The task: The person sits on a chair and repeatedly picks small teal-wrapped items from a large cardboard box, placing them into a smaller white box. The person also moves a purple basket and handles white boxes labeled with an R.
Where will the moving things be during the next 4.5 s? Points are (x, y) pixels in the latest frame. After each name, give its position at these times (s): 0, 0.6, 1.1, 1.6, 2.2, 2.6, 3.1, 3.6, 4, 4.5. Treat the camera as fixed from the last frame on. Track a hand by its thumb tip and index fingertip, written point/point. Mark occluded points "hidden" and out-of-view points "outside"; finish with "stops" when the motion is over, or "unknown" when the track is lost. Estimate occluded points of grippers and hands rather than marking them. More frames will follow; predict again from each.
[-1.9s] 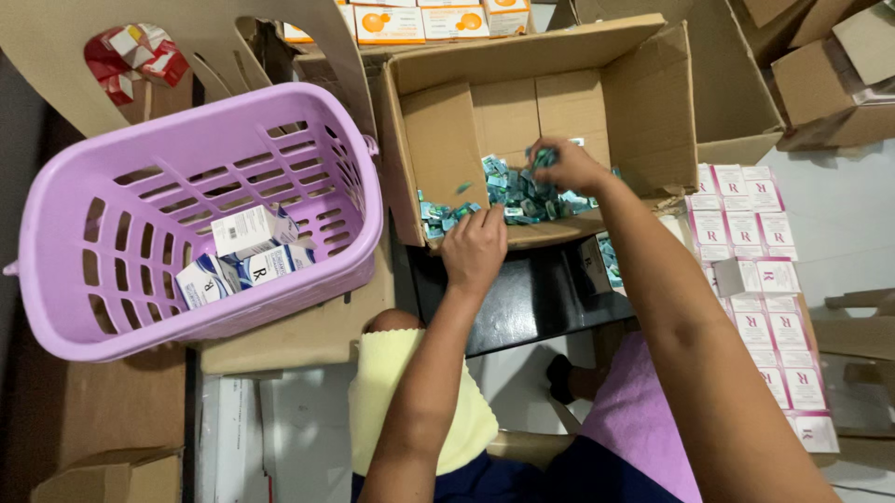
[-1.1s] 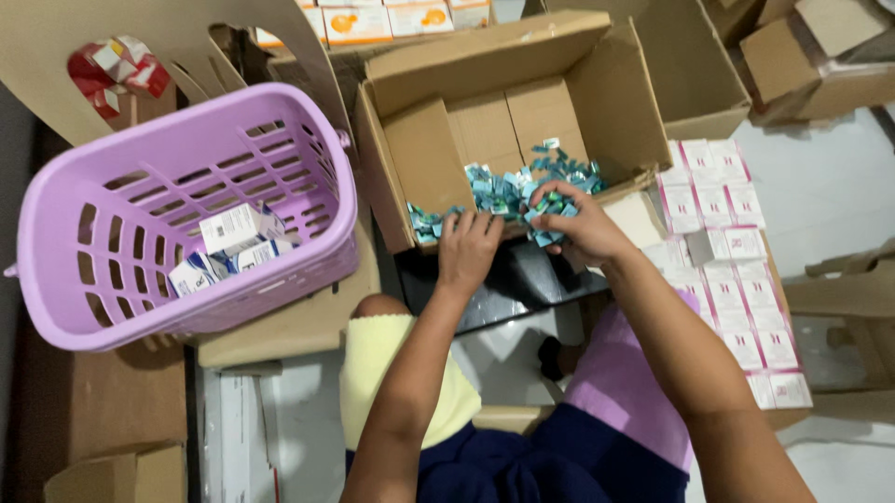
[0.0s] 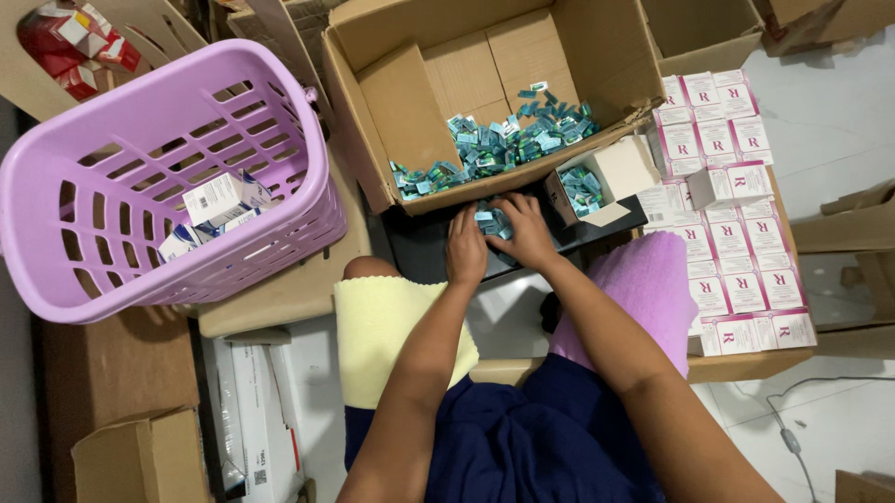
handful of teal packets: (491, 221) (506, 224) (518, 223) stops
left hand: (475, 225)/(475, 202) (484, 232)/(480, 216) (492, 250)/(491, 238) (482, 254)/(477, 242) (483, 240)/(475, 237) (555, 197)/(549, 192) (513, 257)/(513, 244) (504, 256)/(501, 251) (516, 232)/(508, 232) (511, 218)/(510, 212)
right hand: (489, 239)/(490, 205) (526, 241)/(526, 230) (508, 244)/(511, 227) (557, 189)/(559, 183) (604, 175)/(609, 169) (623, 169)/(627, 158) (543, 236)/(535, 231) (525, 236)/(526, 236) (589, 197)/(596, 187) (554, 211)/(553, 206)

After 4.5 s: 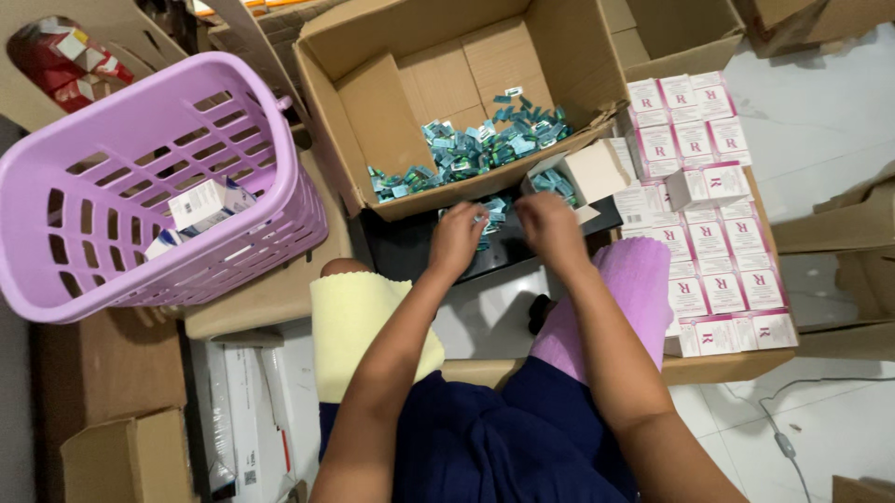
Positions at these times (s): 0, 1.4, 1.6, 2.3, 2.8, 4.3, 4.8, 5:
large cardboard box of teal packets: (459, 91) (459, 91) (459, 91) (463, 89) (481, 107) (456, 92) stops
small white and blue R box: (559, 187) (559, 192) (562, 189) (570, 194) (593, 210) (557, 211) stops
left hand: (485, 221)/(485, 215) (510, 210)/(507, 200) (540, 196)/(537, 186) (448, 198)/(449, 194) (454, 212)/(460, 202) (457, 232)/(448, 230) (498, 226)/(498, 213) (471, 253)/(467, 239)
right hand: (525, 214)/(524, 208) (583, 180)/(588, 169) (580, 182)/(581, 175) (538, 203)/(543, 202) (561, 213)/(562, 213) (562, 203)/(567, 193) (546, 212)/(546, 204) (508, 238)/(504, 231)

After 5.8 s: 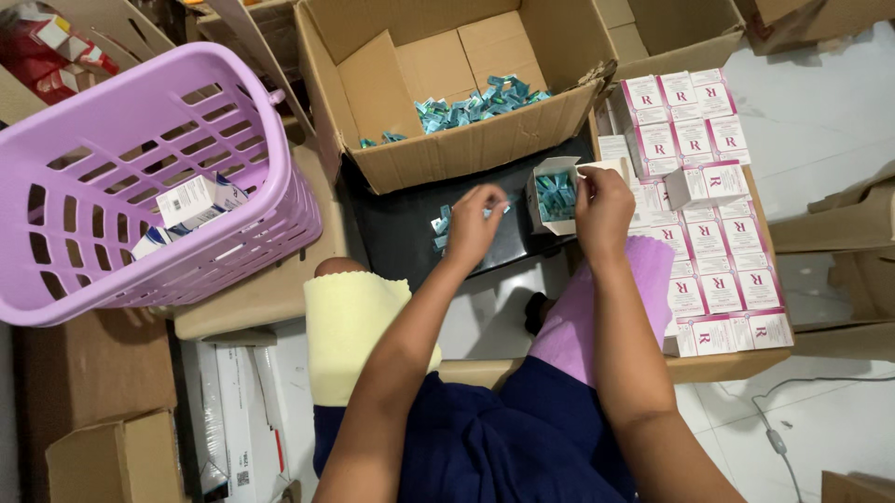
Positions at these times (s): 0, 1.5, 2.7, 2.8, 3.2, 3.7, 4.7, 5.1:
left hand: (508, 203)/(501, 199) (547, 200)/(551, 181) (527, 205)/(525, 193) (548, 202)/(551, 181) (448, 244)/(448, 234) (439, 254)/(443, 252) (555, 165)/(554, 163) (510, 182)/(509, 173)
right hand: (580, 178)/(581, 171) (586, 176)/(593, 165) (577, 175)/(581, 163) (580, 173)/(584, 162) (496, 229)/(491, 221) (545, 197)/(544, 191) (623, 172)/(661, 146) (601, 184)/(611, 164)

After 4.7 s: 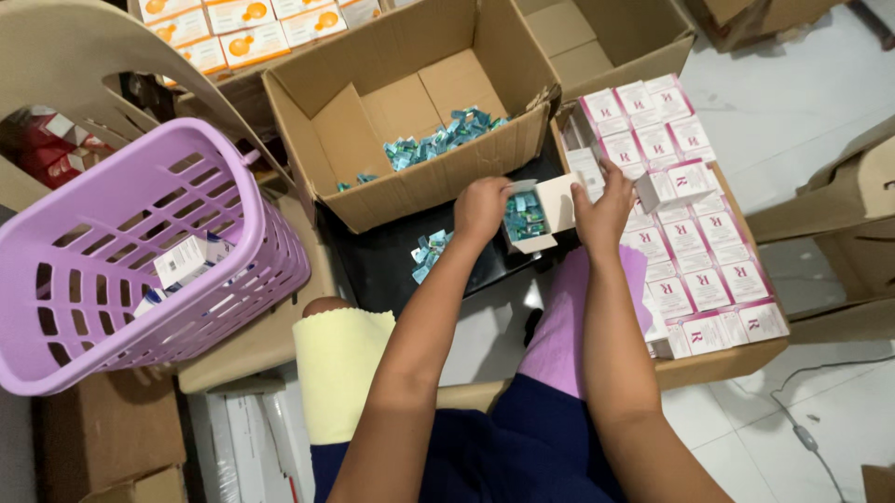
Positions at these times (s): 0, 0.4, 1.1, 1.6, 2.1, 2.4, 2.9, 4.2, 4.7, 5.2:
purple plastic basket: (134, 260) (134, 260) (134, 260) (134, 260) (134, 260) (134, 260) (134, 260) (222, 280) (208, 272) (166, 278)
small white and blue R box: (527, 215) (507, 216) (499, 212) (501, 211) (439, 237) outside outside hidden hidden hidden
small white and blue R box: hidden hidden hidden hidden hidden hidden hidden (220, 252) (234, 252) (239, 247)
left hand: (510, 187)/(509, 184) (468, 207)/(468, 199) (512, 232)/(478, 205) (504, 238)/(467, 209) (423, 278)/(413, 227) outside outside (242, 253)/(239, 241) (238, 261)/(234, 252) (236, 344)/(237, 308)
right hand: (574, 185)/(604, 157) (560, 198)/(567, 178) (507, 216)/(507, 210) (506, 235)/(509, 225) (441, 269)/(431, 241) (271, 308)/(227, 272) (191, 376)/(144, 362) (242, 270)/(244, 259) (253, 282)/(224, 255) (256, 242)/(252, 225)

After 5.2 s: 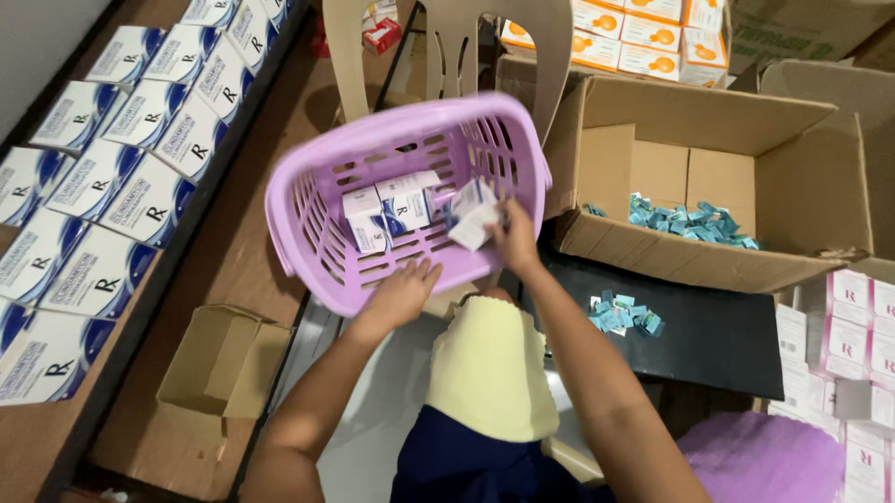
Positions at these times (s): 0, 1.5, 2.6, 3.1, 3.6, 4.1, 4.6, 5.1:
purple plastic basket: (408, 203) (394, 186) stops
small white and blue R box: (474, 214) (730, 367) (747, 337) (740, 344) (749, 340) (745, 347) stops
left hand: (417, 290)/(438, 262) (712, 387)/(738, 335) (752, 369)/(730, 303) (726, 342)/(742, 290) (644, 276)/(648, 272) (649, 275)/(653, 269) stops
right hand: (489, 219)/(498, 204) (782, 371)/(770, 365) (810, 363)/(807, 340) (804, 352)/(816, 342) (765, 345)/(811, 332) (701, 254)/(731, 221) (616, 236)/(612, 202) (678, 267)/(660, 248)

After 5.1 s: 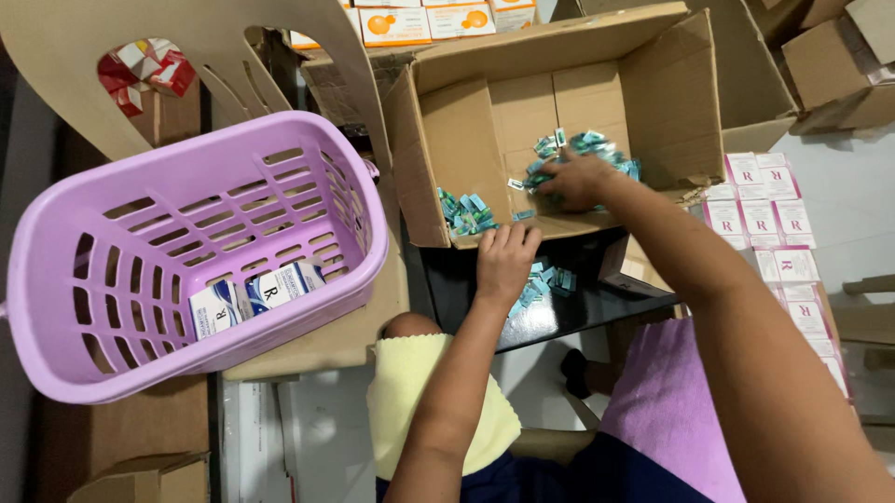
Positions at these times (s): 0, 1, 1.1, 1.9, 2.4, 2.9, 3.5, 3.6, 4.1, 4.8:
handful of teal packets: (566, 161) (591, 146) (599, 142) (554, 259) (531, 280) (521, 280) (536, 281) (531, 286) (531, 286) (542, 290)
left hand: (527, 242)/(530, 237) (533, 243)/(540, 229) (531, 245)/(539, 229) (509, 267)/(518, 256) (511, 263)/(510, 260) (515, 276)/(490, 255) (527, 286)/(509, 266) (517, 290)/(497, 271) (520, 296)/(487, 271) (553, 345)/(521, 275)
right hand: (561, 211)/(540, 195) (573, 162)/(577, 150) (581, 155)/(585, 143) (543, 247)/(560, 245) (535, 283)/(547, 272) (523, 299)/(529, 278) (523, 301)/(535, 285) (526, 302)/(543, 284) (532, 298)/(557, 271) (552, 292)/(564, 271)

